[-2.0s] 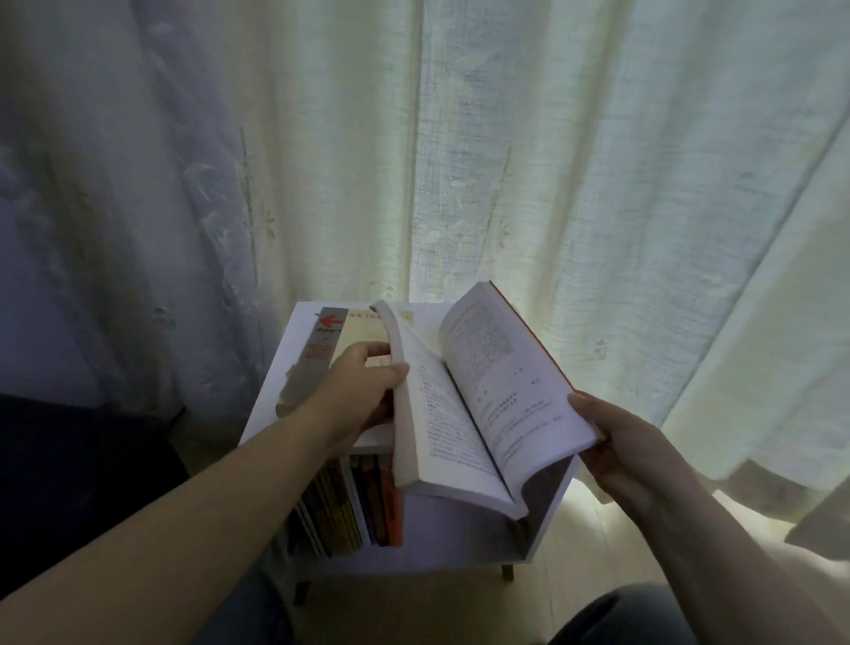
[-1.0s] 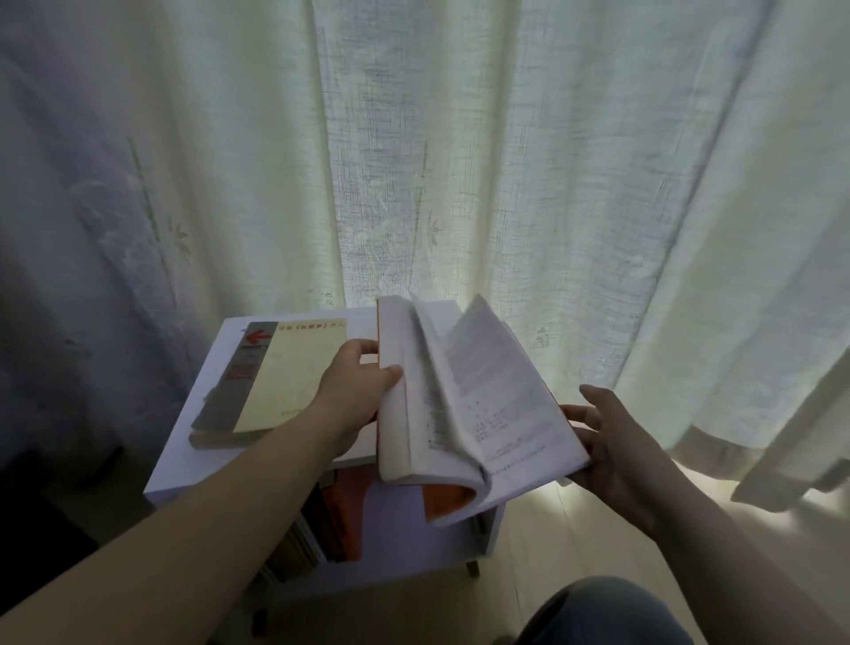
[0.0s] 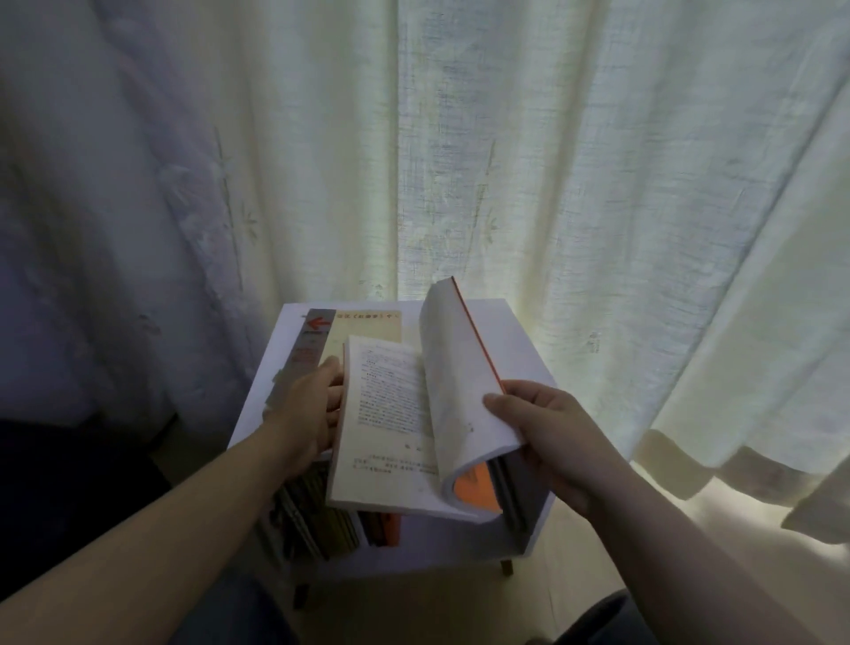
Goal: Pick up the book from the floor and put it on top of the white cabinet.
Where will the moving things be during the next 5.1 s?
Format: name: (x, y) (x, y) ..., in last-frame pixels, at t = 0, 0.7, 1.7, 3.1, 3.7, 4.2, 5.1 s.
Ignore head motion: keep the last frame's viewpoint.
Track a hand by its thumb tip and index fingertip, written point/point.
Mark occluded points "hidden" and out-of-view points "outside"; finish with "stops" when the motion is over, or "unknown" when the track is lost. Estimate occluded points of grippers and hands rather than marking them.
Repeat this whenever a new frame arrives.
worn orange book with ink drawing: (428, 415) (450, 408) (493, 377) (482, 351) stops
bright orange book with white title: (392, 529) (392, 529) (392, 529) (392, 529) (392, 529) (395, 491) (405, 515)
left hand: (340, 359)/(367, 388) (374, 369)/(380, 361) (491, 312)/(485, 303) (389, 531)/(388, 504) (395, 502)/(389, 456) (388, 506)/(382, 505) (408, 539)/(395, 525)
right hand: (485, 397)/(474, 400) (527, 390)/(511, 385) (555, 369)/(533, 372) (456, 537)/(446, 527) (454, 541)/(443, 527) (462, 541)/(453, 528) (473, 540)/(463, 527)

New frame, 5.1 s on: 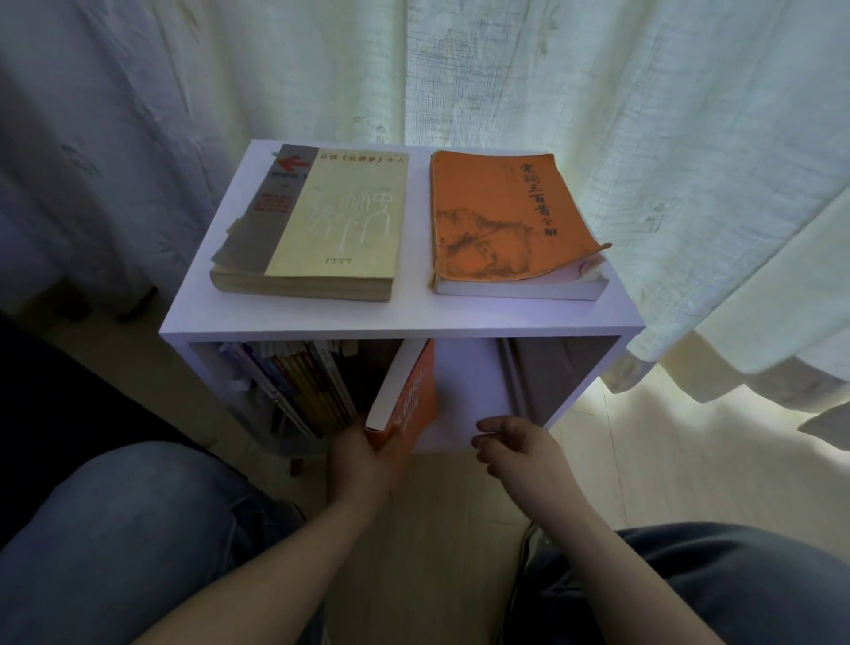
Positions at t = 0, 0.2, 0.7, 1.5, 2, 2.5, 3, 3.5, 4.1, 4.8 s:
bright orange book with white title: (404, 406) (419, 457) (439, 539) (512, 261) (403, 230) (361, 238) (349, 233) (324, 244) (331, 242) (355, 255)
left hand: (406, 431)/(391, 414) (410, 436)/(408, 426) (399, 441)/(399, 436) (367, 243)/(355, 233) (289, 218)/(305, 223) (243, 219)/(277, 238) (223, 140)/(286, 216) (230, 170)/(272, 222) (242, 181)/(271, 214) (211, 159)/(263, 214)
right hand: (482, 438)/(471, 424) (496, 441)/(488, 424) (510, 448)/(491, 443) (588, 152)/(600, 205) (406, 147)/(461, 169) (339, 160)/(395, 176) (396, 131)/(381, 182) (405, 162)/(393, 188) (409, 177)/(407, 189) (451, 199)/(446, 210)

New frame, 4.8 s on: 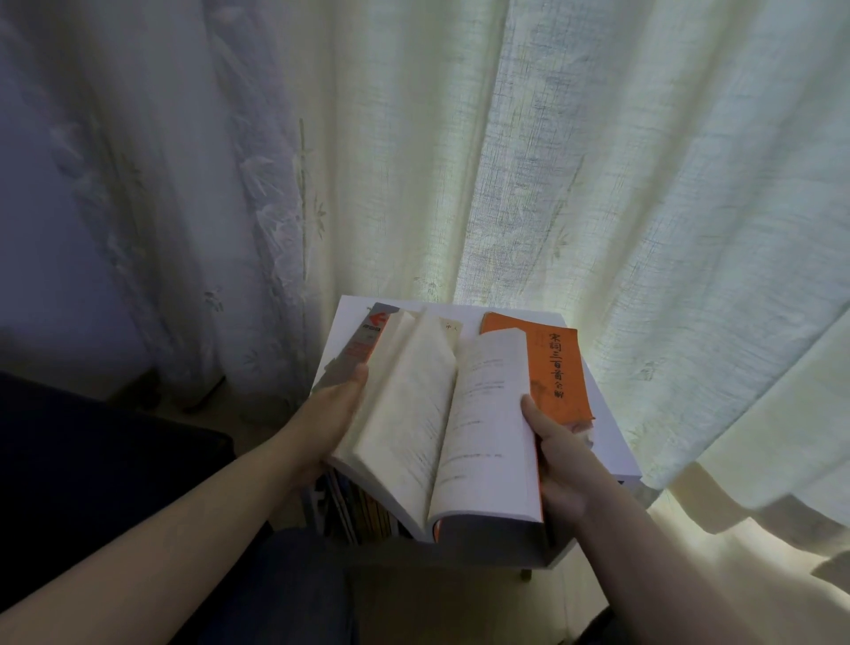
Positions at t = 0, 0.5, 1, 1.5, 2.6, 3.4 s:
bright orange book with white title: (445, 426) (487, 444) (520, 480) outside outside (488, 529)
left hand: (366, 363)/(382, 387) (429, 382)/(437, 399) (425, 416)/(436, 437) (467, 464)/(453, 469) (446, 566)/(440, 571) (437, 498)/(439, 501)
right hand: (507, 396)/(501, 396) (554, 406)/(538, 412) (539, 451)/(530, 449) (619, 595)/(580, 568) (510, 625)/(525, 600) (436, 619)/(455, 572)

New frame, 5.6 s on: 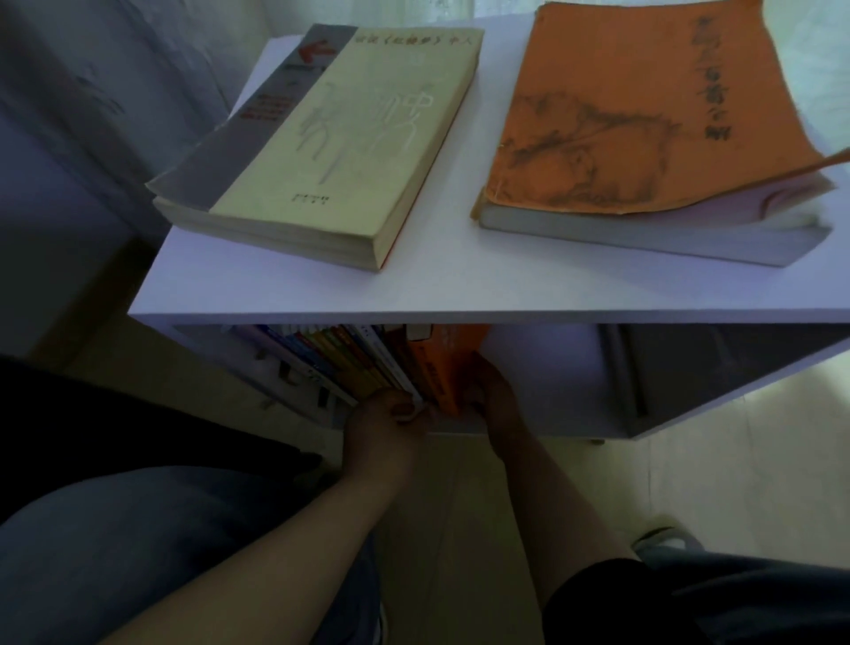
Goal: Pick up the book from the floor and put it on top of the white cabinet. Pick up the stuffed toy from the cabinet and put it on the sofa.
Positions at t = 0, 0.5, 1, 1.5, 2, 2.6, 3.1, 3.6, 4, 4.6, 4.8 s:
bright orange book with white title: (445, 362) (418, 416) (418, 416) hidden hidden hidden hidden hidden hidden hidden hidden
left hand: (423, 404)/(421, 401) (432, 432)/(429, 437) (499, 497)/(474, 422) outside unknown
right hand: (465, 374)/(462, 367) (513, 424)/(514, 398) (668, 567)/(661, 454) unknown

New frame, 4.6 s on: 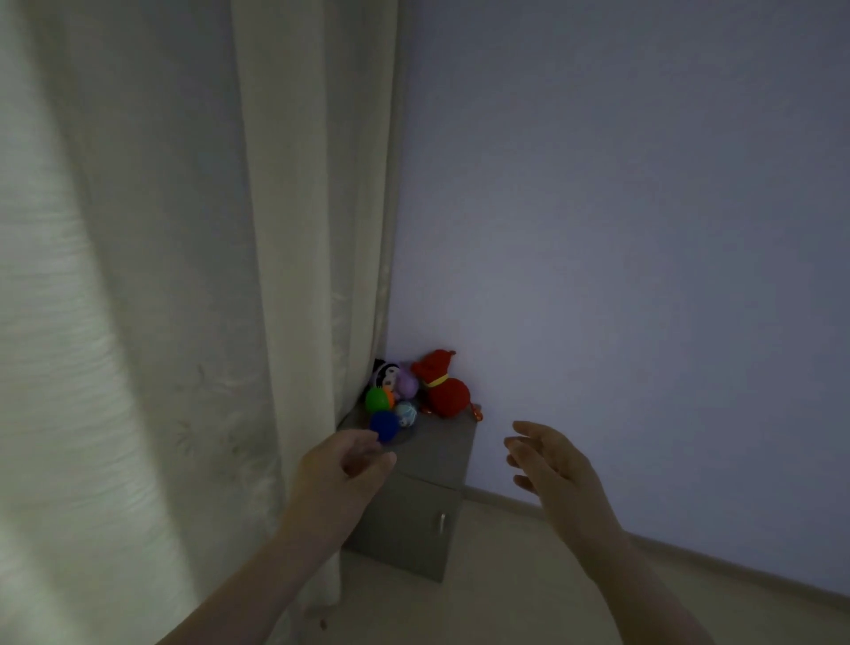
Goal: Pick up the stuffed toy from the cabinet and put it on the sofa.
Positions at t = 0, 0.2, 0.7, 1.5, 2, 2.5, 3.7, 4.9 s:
purple plush toy: (397, 380) (397, 380) (397, 380) (397, 380) (397, 380) (397, 378) (405, 329) (382, 435)
red plush toy with yellow collar: (442, 387) (442, 387) (442, 387) (442, 387) (442, 387) (440, 388) (441, 344) (411, 388)
left hand: (391, 453)/(385, 438) (410, 407)/(405, 397) (444, 335)/(441, 327) (410, 326)/(406, 321) (414, 355)/(408, 353) (415, 377)/(406, 379) (418, 319)/(415, 323) (417, 390)/(398, 415)
right hand: (513, 441)/(509, 425) (505, 392)/(502, 379) (502, 320)/(498, 313) (452, 317)/(452, 313) (438, 340)/(441, 339) (430, 357)/(438, 345) (441, 311)/(445, 301) (423, 340)/(387, 313)

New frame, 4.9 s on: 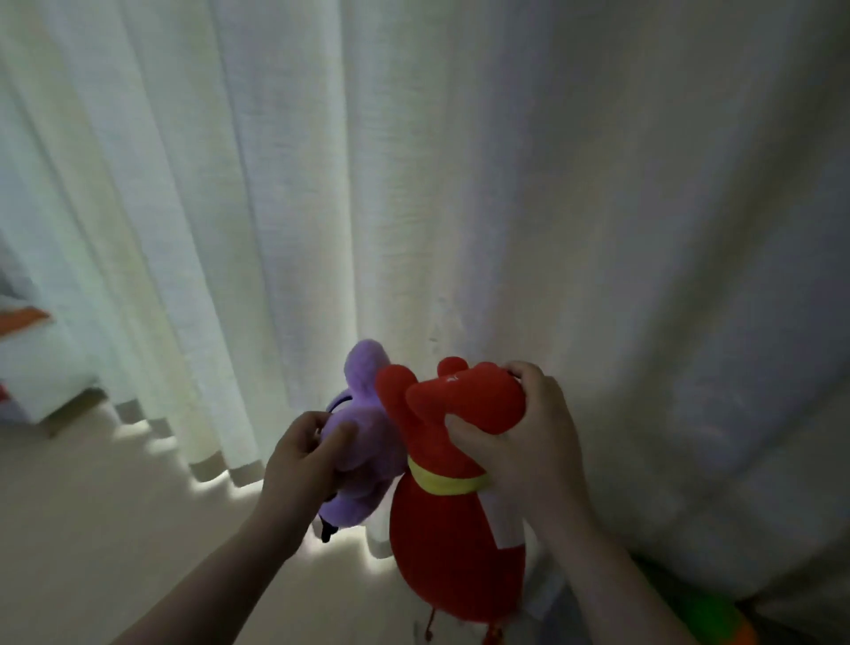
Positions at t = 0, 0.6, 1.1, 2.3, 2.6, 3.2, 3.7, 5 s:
purple plush toy: (361, 442) (17, 426) outside outside outside hidden hidden hidden
red plush toy with yellow collar: (456, 485) (173, 412) outside outside outside outside outside outside
left hand: (353, 429)/(349, 430) outside/(6, 428) outside outside outside unknown
right hand: (442, 419)/(492, 361) (107, 356)/(142, 293) outside outside outside outside unknown

